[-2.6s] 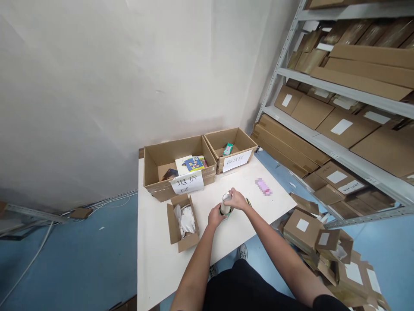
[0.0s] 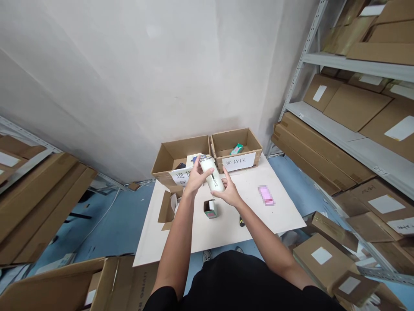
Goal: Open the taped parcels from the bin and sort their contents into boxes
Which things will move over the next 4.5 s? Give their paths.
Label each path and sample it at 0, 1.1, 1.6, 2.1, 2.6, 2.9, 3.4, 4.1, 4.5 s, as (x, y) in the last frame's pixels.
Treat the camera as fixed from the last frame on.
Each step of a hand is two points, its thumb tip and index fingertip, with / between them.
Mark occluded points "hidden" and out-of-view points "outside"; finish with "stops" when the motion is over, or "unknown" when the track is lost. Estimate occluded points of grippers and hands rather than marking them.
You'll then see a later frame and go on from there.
pale cylindrical bottle: (212, 175) (200, 197) (207, 205) hidden hidden hidden hidden hidden hidden
small green and white product box: (210, 208) (208, 210) (209, 209) (209, 208) (211, 208) (211, 208) (213, 204) (226, 145) (228, 148)
left hand: (212, 168)/(201, 154) (197, 199)/(202, 188) (207, 213)/(211, 205) (208, 203)/(209, 200) (204, 211)/(207, 205) (204, 212)/(207, 206) (208, 205)/(207, 197) (224, 146)/(221, 138) (216, 153)/(214, 144)
right hand: (211, 194)/(224, 167) (213, 201)/(212, 209) (211, 200)/(211, 209) (207, 213)/(207, 206) (209, 212)/(211, 206) (210, 212)/(210, 208) (209, 205)/(212, 200) (227, 145)/(227, 140) unknown

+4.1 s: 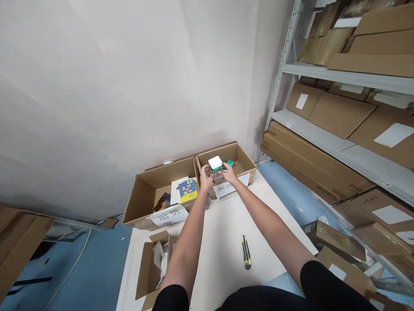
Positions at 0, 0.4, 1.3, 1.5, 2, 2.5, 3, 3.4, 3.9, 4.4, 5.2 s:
small green and white product box: (217, 168) (220, 170) (226, 172) stops
open cardboard carton with white packing paper: (157, 267) (157, 267) (162, 264) (171, 262) (194, 247) (356, 277) outside hidden hidden hidden hidden
left hand: (215, 173)/(210, 164) (207, 182)/(202, 172) (161, 299)/(161, 287) (164, 303)/(165, 291) (185, 277)/(189, 271) (338, 307)/(339, 303) outside outside (294, 310)/(296, 287) outside outside

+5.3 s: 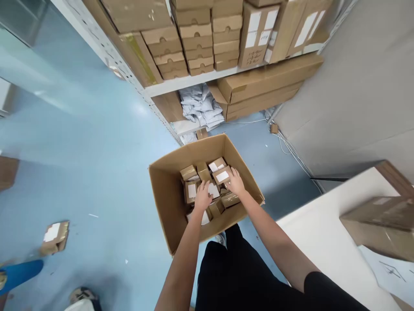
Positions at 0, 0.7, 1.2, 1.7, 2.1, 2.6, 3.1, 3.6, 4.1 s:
small taped parcel with white label: (223, 176) (222, 173) (226, 182) (216, 172) (210, 167) (285, 204) outside outside outside
left hand: (211, 195)/(209, 182) (219, 178)/(217, 171) (222, 187)/(222, 177) (211, 179)/(211, 167) (202, 176)/(203, 159) (265, 205)/(287, 193) outside (339, 297)/(360, 299) outside
right hand: (228, 183)/(226, 172) (225, 176)/(223, 169) (231, 187)/(225, 176) (223, 177)/(218, 164) (221, 175)/(213, 156) (292, 223)/(303, 199) outside outside outside

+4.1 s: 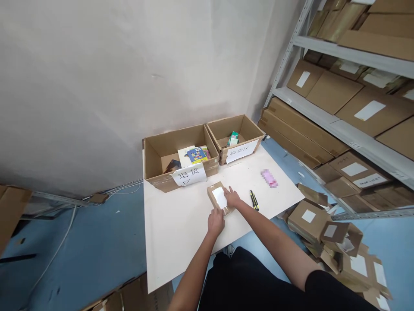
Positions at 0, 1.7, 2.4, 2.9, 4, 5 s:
yellow and black utility knife: (254, 200) (222, 192) (249, 208) (233, 190) (241, 210) (234, 193)
left hand: (219, 218)/(221, 209) (224, 211)/(217, 191) (226, 210)/(219, 190) unknown
right hand: (228, 203)/(222, 192) (226, 203)/(219, 190) (251, 215)/(246, 203) (228, 194)/(234, 188) (236, 204)/(242, 211) (227, 198)/(234, 197)

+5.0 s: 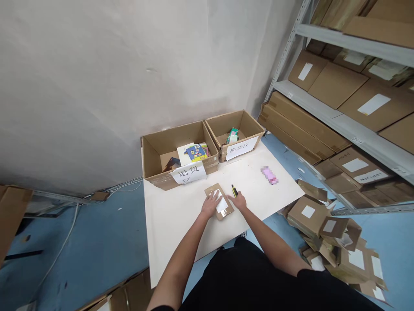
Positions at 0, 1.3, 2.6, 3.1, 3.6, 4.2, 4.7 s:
small taped parcel with white label: (219, 201) (212, 203) (221, 201) (207, 204) (208, 200) (213, 197) (213, 198)
yellow and black utility knife: (235, 192) (235, 203) (233, 199) (221, 207) (219, 207) (213, 189) (211, 192)
left hand: (214, 210)/(221, 198) (218, 210)/(213, 200) (222, 213)/(220, 203) (208, 217)/(202, 206) (204, 215)/(198, 206) (213, 205)/(206, 189) (214, 205)/(207, 189)
right hand: (227, 197)/(234, 196) (230, 198)/(235, 207) (229, 191)/(229, 197) (218, 199)/(219, 204) (214, 201)/(216, 204) (214, 192)/(212, 186) (212, 198)/(210, 189)

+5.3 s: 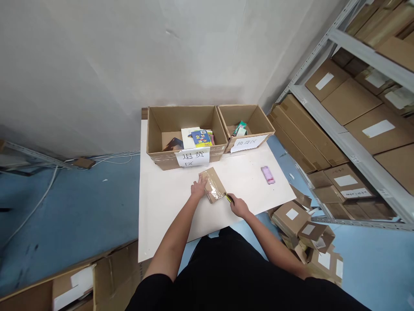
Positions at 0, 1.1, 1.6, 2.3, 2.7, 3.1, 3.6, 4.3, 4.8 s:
small taped parcel with white label: (213, 185) (214, 187) (215, 187) (219, 188) (222, 187) (218, 190) (217, 189) (217, 189) (212, 193)
yellow and black utility knife: (230, 200) (236, 187) (238, 188) (226, 171) (236, 183) (236, 175) (239, 189) (245, 190) (247, 191)
left hand: (211, 192)/(207, 176) (221, 191)/(216, 182) (221, 192)/(217, 183) (219, 196)/(211, 192) (219, 199)/(225, 183) (221, 197)/(218, 188) (222, 197)/(218, 187) (216, 191)/(206, 184) (212, 198)/(199, 193)
right hand: (230, 203)/(227, 194) (235, 183)/(237, 187) (237, 187)/(240, 190) (222, 175)/(227, 173) (232, 188)/(237, 185) (235, 174)/(236, 178) (237, 187)/(240, 192) (249, 189)/(248, 188) (212, 192)/(218, 183)

